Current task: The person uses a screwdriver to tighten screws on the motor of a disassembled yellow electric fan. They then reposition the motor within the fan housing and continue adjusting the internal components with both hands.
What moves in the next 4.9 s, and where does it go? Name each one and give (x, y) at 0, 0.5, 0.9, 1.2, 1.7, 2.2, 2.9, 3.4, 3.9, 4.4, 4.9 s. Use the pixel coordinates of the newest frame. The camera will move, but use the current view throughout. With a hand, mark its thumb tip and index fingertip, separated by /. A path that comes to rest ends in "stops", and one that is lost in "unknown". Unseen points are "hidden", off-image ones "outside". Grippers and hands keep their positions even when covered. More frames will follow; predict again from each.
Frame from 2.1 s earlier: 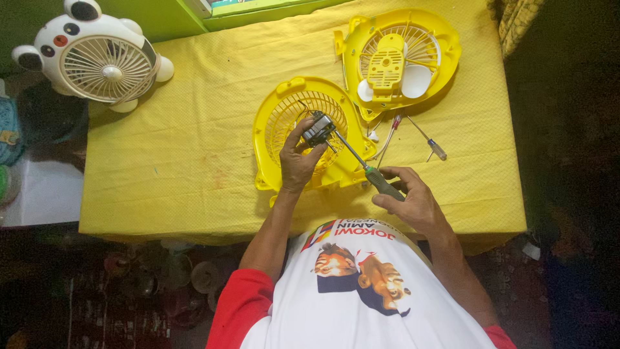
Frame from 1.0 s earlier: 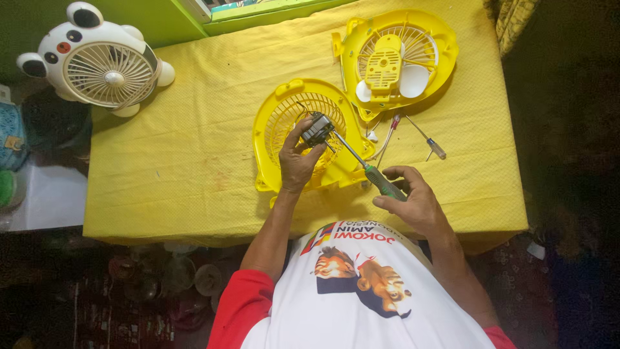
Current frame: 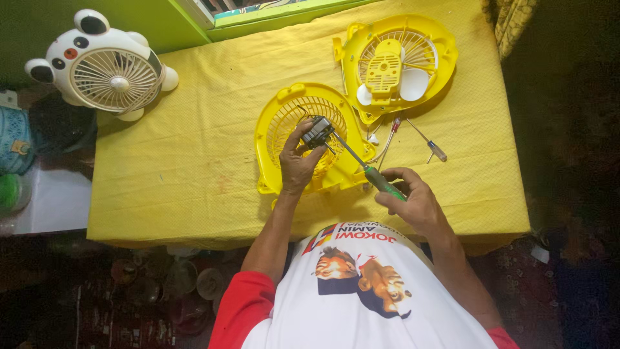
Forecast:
right hand: (381, 198)/(385, 178) (389, 183)/(382, 176) (388, 190)/(389, 178) (381, 199)/(389, 177) (391, 183)/(383, 177) (393, 184)/(382, 180) (381, 201)/(389, 176) (392, 182)/(383, 173) (395, 183)/(385, 178) (397, 183)/(388, 177) (390, 190)/(392, 176)

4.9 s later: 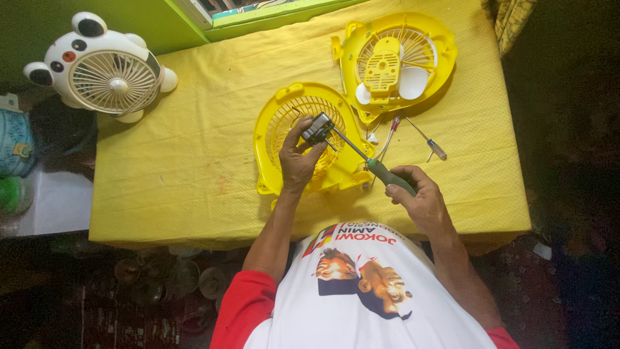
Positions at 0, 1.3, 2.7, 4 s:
green-handled screwdriver: (372, 165) (374, 166) (376, 167) (372, 178)
right hand: (390, 188)/(392, 175) (393, 184)/(389, 174) (400, 179)/(388, 176) (386, 202)/(392, 183)

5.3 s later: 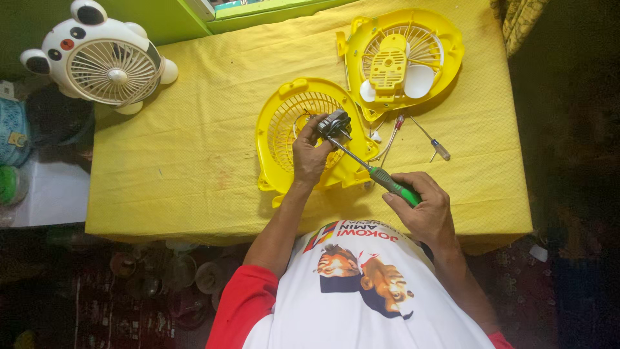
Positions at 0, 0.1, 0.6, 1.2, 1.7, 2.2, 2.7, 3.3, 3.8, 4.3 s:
left hand: (339, 139)/(328, 114) (337, 139)/(328, 115) (336, 138)/(327, 115) (327, 136)/(320, 113) stops
right hand: (387, 196)/(394, 178) (388, 194)/(395, 177) (387, 194)/(394, 176) (396, 185)/(393, 179) (399, 183)/(391, 179) (400, 181)/(393, 175) (392, 194)/(394, 177) (381, 206)/(393, 180) (380, 205)/(392, 177) (396, 184)/(386, 178)

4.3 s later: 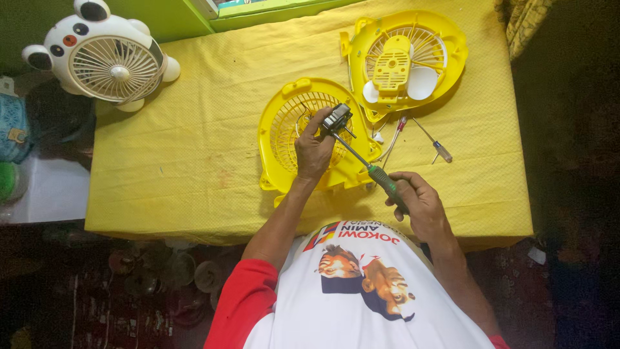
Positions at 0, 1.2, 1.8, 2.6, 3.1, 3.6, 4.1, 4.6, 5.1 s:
right hand: (399, 183)/(390, 178) (408, 179)/(394, 177) (401, 182)/(389, 179) (391, 193)/(391, 177) (404, 180)/(393, 177) (391, 191)/(403, 176) (386, 195)/(395, 174) (406, 175)/(394, 173) (398, 182)/(395, 175)

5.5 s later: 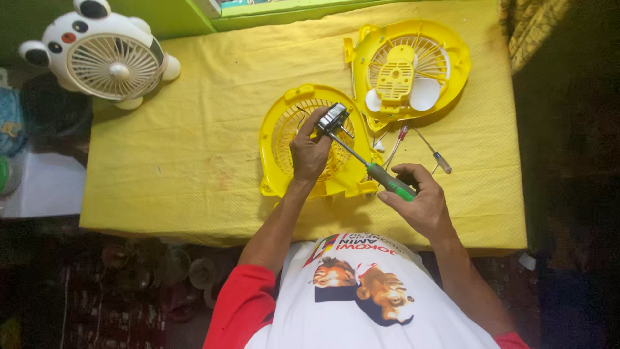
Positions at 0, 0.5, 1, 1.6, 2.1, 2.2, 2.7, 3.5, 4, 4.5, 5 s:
small black electric fan motor: (332, 118) (337, 123) (339, 126) (322, 137) (321, 143) (322, 142) (326, 145) (336, 153) (345, 153) stops
green-handled screwdriver: (373, 170) (372, 176) (373, 179) (430, 185) (415, 178) (415, 179) (424, 179) stops
left hand: (328, 132)/(327, 110) (332, 136)/(329, 113) (333, 137)/(332, 115) (320, 145)/(311, 121) (316, 148)/(312, 129) (317, 149)/(313, 129) (320, 150)/(319, 130) (319, 160)/(326, 133) (308, 135)/(301, 128) (321, 119)/(325, 115) (319, 134)/(322, 103)
right hand: (383, 195)/(396, 171) (395, 185)/(383, 181) (390, 192)/(384, 183) (430, 202)/(442, 186) (412, 198)/(421, 181) (415, 199)/(423, 183) (349, 154)/(355, 134) (345, 133)/(336, 132) (356, 131)/(346, 127) (351, 130)/(341, 124) (352, 131)/(345, 130)

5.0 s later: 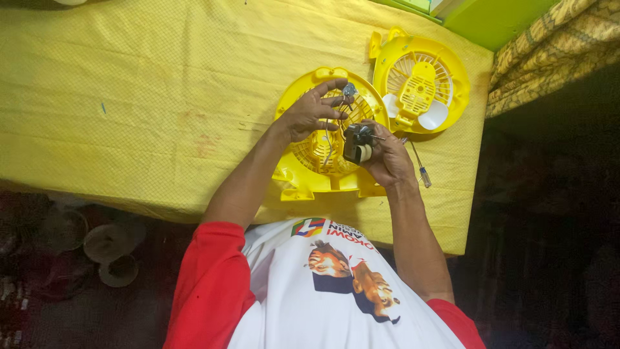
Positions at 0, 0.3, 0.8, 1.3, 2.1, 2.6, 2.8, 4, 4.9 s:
small black electric fan motor: (359, 142) (361, 140) (352, 137) (338, 133) (329, 140) (330, 142) (331, 141) (341, 138) (342, 141)
left hand: (338, 116)/(344, 84) (334, 122)/(344, 77) (337, 114)/(343, 78) (331, 113)/(338, 84) (316, 119)/(322, 93) (315, 119)/(321, 94) (316, 119)/(324, 93) (338, 152)/(353, 111) (341, 153)/(348, 115)
right hand: (376, 125)/(364, 121) (375, 127)/(365, 119) (365, 120)/(356, 118) (349, 119)/(345, 121) (338, 126)/(337, 126) (347, 124)/(344, 126) (349, 125)/(344, 122) (379, 135)/(377, 128) (385, 139)/(385, 130)

